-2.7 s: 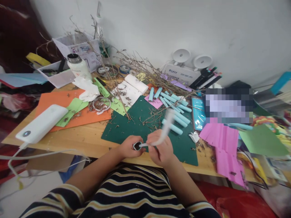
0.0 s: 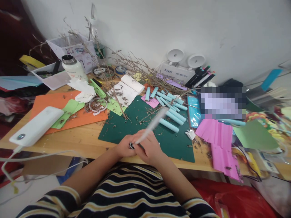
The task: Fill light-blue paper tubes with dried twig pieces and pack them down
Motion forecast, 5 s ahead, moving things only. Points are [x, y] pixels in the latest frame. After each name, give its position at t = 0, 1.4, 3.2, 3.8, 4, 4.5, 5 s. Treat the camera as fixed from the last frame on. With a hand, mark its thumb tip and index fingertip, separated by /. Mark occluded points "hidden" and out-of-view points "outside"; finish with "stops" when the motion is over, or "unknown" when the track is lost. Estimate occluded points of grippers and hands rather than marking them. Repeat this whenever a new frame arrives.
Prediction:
long translucent white stick: [151, 126] [177, 155] [153, 142] [171, 138] [167, 143] [150, 116] [175, 107]
right hand: [137, 145]/[133, 144] [140, 147]/[137, 147] [134, 146]/[128, 143] [137, 143]/[132, 144] [136, 144]/[132, 144] [137, 141]/[133, 140] [158, 129]/[155, 134]

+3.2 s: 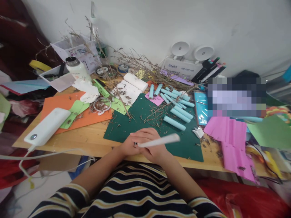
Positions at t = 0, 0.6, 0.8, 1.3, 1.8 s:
long translucent white stick: [158, 142] [177, 138] [173, 142] [154, 115] [181, 104]
right hand: [139, 146]/[132, 143] [141, 143]/[137, 143] [141, 143]/[137, 143] [141, 140]/[137, 140] [164, 128]/[160, 132]

